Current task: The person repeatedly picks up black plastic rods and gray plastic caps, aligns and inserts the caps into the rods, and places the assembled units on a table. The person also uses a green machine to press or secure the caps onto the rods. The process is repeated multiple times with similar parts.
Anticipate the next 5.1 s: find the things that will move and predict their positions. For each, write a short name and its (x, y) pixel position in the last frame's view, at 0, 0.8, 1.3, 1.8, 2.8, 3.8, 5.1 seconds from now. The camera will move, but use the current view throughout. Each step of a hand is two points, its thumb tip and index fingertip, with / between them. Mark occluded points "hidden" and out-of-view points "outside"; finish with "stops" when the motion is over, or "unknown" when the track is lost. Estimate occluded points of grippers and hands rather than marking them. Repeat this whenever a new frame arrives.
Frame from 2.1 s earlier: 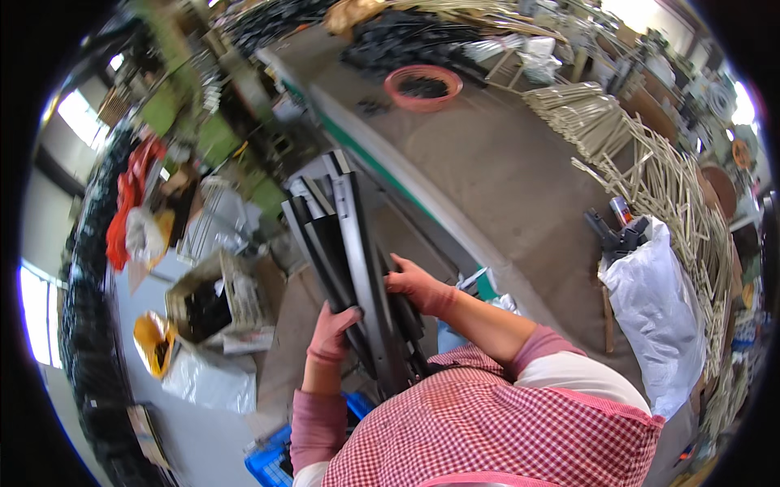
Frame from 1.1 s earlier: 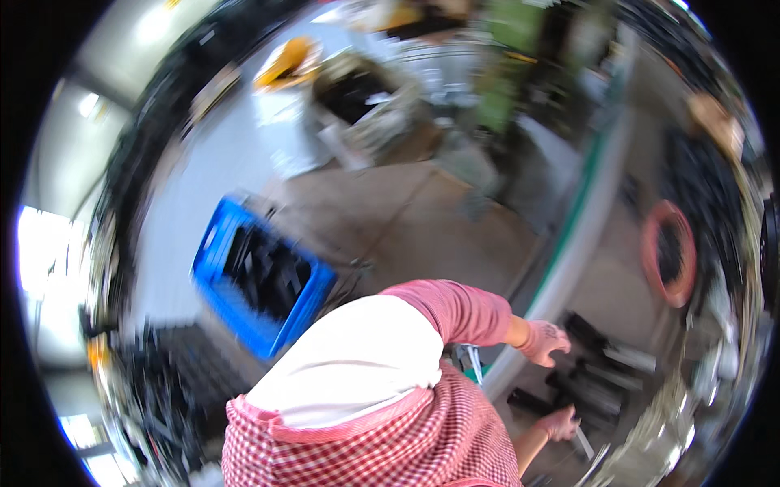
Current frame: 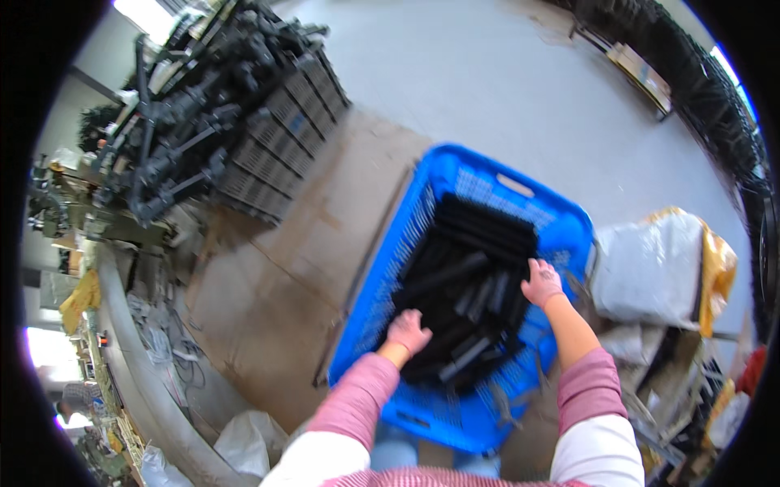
bundle of black rods: (469, 292) (462, 259) (454, 262) (471, 267) (479, 363) outside hidden
left hand: (429, 331)/(418, 312) (443, 276)/(417, 269) (455, 247)/(431, 249) (471, 253)/(458, 247) (463, 446)/(457, 383) outside outside
right hand: (523, 283)/(532, 260) (473, 264)/(502, 255) (482, 251)/(491, 263) (488, 254)/(472, 259) (496, 438)/(506, 369) outside outside

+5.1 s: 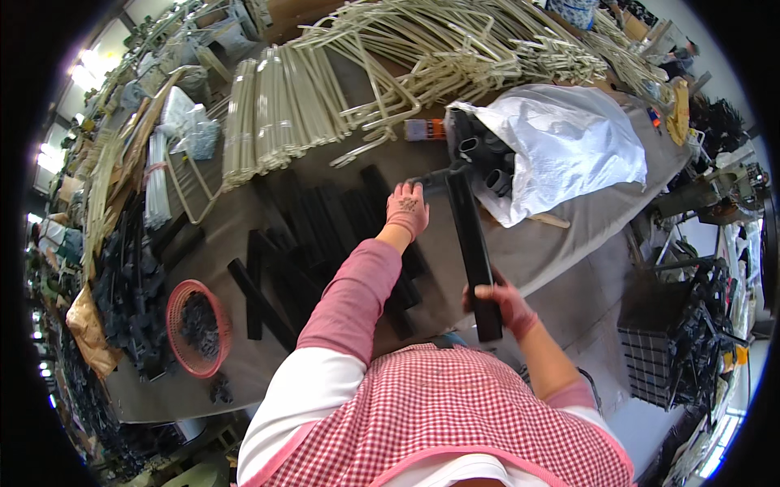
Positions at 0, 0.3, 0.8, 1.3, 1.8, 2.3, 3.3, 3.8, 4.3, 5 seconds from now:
black plastic rod: (473, 256) (497, 284) (359, 247) (296, 337) (261, 383) (236, 327) (232, 320) stops
gray plastic cap: (431, 181) (450, 181) (215, 252) (191, 359) (216, 403) (248, 389) hidden hidden (249, 381) (249, 381)
black plastic rod: hidden hidden hidden hidden hidden hidden (500, 288) (473, 255) (368, 246) (305, 219)
gray plastic cap: hidden hidden hidden hidden hidden hidden (508, 137) (434, 180) (111, 423) (107, 437)
left hand: (424, 205)/(417, 185) (439, 209)/(427, 184) (223, 233)/(236, 220) (208, 328)/(217, 313) (227, 379)/(244, 366) (245, 363)/(249, 351) (461, 171)/(467, 155) (396, 187)/(410, 191) (158, 268)/(184, 221) (146, 273)/(155, 247)
right hand: (479, 293)/(472, 272) (512, 324)/(500, 311) (417, 282)/(402, 226) (368, 333)/(320, 306) (298, 387)/(262, 363) (353, 321)/(348, 300) (504, 310)/(511, 312) (502, 284)/(473, 276) (378, 289)/(338, 308) (308, 316)/(284, 264)

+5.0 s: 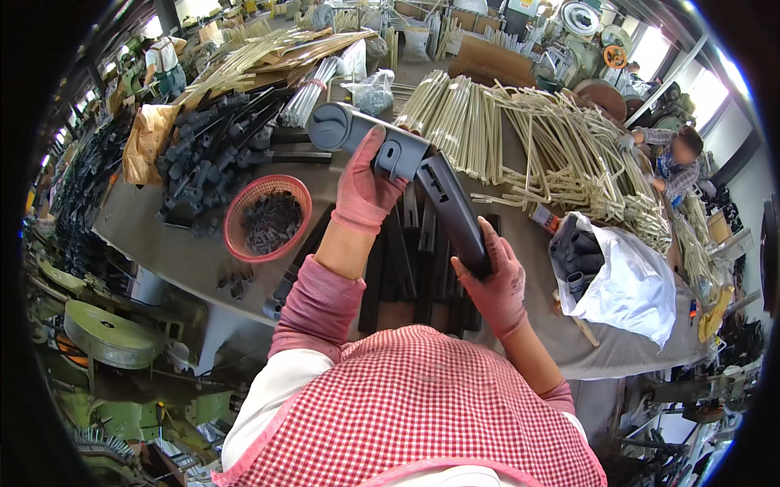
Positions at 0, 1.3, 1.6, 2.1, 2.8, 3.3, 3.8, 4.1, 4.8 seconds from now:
black plastic rod: (453, 213) (318, 236) stops
gray plastic cap: (366, 139) (308, 288) stops
black plastic rod: hidden (490, 263) (488, 258) (483, 284) (549, 282) (463, 226) (432, 215) (413, 209) (416, 239)
gray plastic cap: hidden hidden hidden (578, 217) (514, 180) (393, 172) (340, 156) (325, 160) (324, 200)
left hand: (374, 132)/(392, 127) (297, 266)/(320, 270) (484, 247)/(488, 244) (541, 238)/(548, 234) (458, 169)/(491, 182) (366, 158)/(395, 136) (336, 142)/(352, 132) (317, 140)/(346, 134) (353, 190)/(362, 185)
right hand: (459, 263)/(481, 219) (480, 310)/(499, 307) (481, 300)/(500, 294) (472, 303)/(489, 293) (551, 278)/(564, 272) (453, 256)/(457, 239) (445, 267)/(449, 217) (432, 261)/(445, 198) (447, 275)/(438, 230)

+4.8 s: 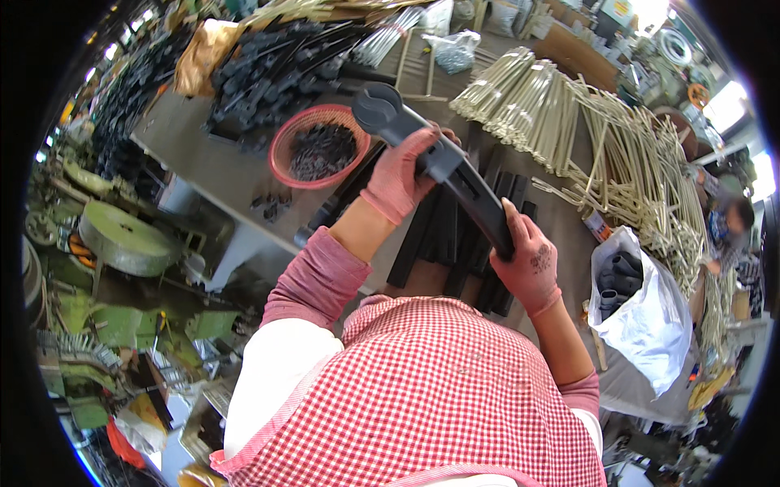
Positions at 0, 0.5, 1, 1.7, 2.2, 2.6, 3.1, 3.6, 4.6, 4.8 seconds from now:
black plastic rod: (479, 205) (470, 265) (375, 169) (399, 158) stops
gray plastic cap: (406, 131) (371, 242) (352, 213) hidden hidden (373, 208) stops
black plastic rod: hidden hidden hidden (570, 332) (583, 354) (574, 265) (514, 218) (497, 194) (433, 243) (398, 195)
gray plastic cap: hidden hidden hidden hidden (594, 293) (552, 174) (462, 93) (429, 75) (345, 267) (347, 250)
left hand: (427, 136)/(437, 133) (382, 234)/(406, 242) (392, 214)/(386, 200) (563, 294)/(566, 287) (581, 293)/(577, 283) (545, 188)/(555, 189) (472, 101)/(485, 91) (419, 80)/(439, 70) (351, 249)/(372, 251) (382, 253)/(378, 248)
right hand: (499, 252)/(504, 202) (435, 271)/(438, 231) (470, 292)/(474, 281) (563, 340)/(578, 331) (560, 340)/(561, 339) (554, 280)/(558, 276) (501, 264)/(501, 254) (486, 255)/(488, 244) (504, 233)/(507, 228) (515, 267)/(516, 265)

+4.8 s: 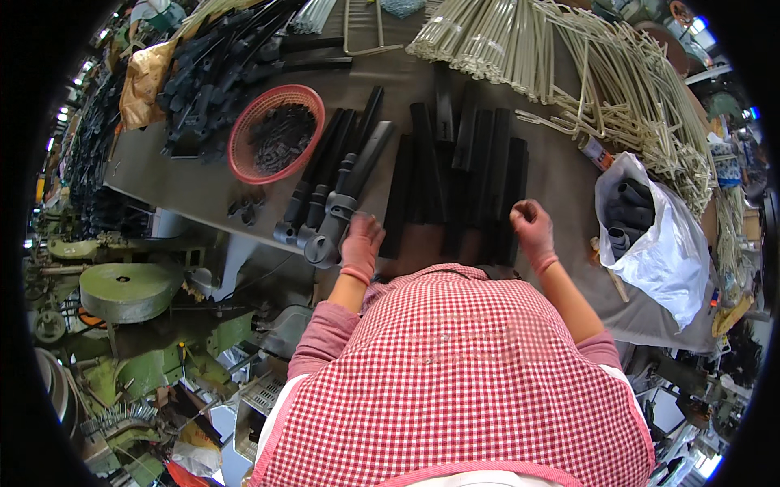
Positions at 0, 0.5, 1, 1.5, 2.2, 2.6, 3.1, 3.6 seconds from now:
black plastic rod: (369, 158) (386, 141) stops
gray plastic cap: (330, 230) (367, 207) stops
black plastic rod: hidden (454, 182) (532, 198) (602, 217) (531, 122) (511, 137) (498, 203) (332, 154)
gray plastic cap: hidden hidden hidden (576, 136) (484, 121) (381, 38) (433, 119) (306, 221)
left hand: (367, 223)/(364, 217) (437, 249)/(431, 220) (602, 251)/(608, 234) (557, 161)/(557, 160) (473, 137)/(496, 130) (402, 26)/(429, 21) (445, 131)/(462, 128) (305, 196)/(324, 189)
right hand: (512, 211)/(513, 208) (477, 241)/(478, 219) (584, 312)/(582, 304) (585, 232)/(577, 220) (511, 184)/(506, 168) (514, 205)/(541, 174) (499, 233)/(506, 193) (491, 240)/(495, 225)

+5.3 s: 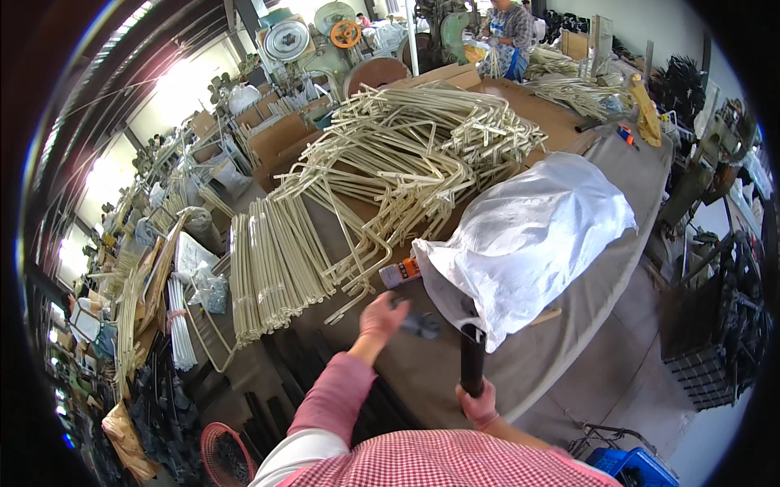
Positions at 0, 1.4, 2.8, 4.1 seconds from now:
black plastic rod: (473, 359) (304, 432) hidden hidden
gray plastic cap: (418, 323) (203, 458) hidden hidden
black plastic rod: hidden hidden (283, 371) (441, 383)
left hand: (399, 301)/(396, 300) (222, 455)/(223, 440) (304, 381)/(303, 387) (366, 352)/(379, 333)
right hand: (460, 385)/(463, 384) (336, 466)/(296, 449) (440, 441)/(437, 426) (441, 394)/(444, 377)

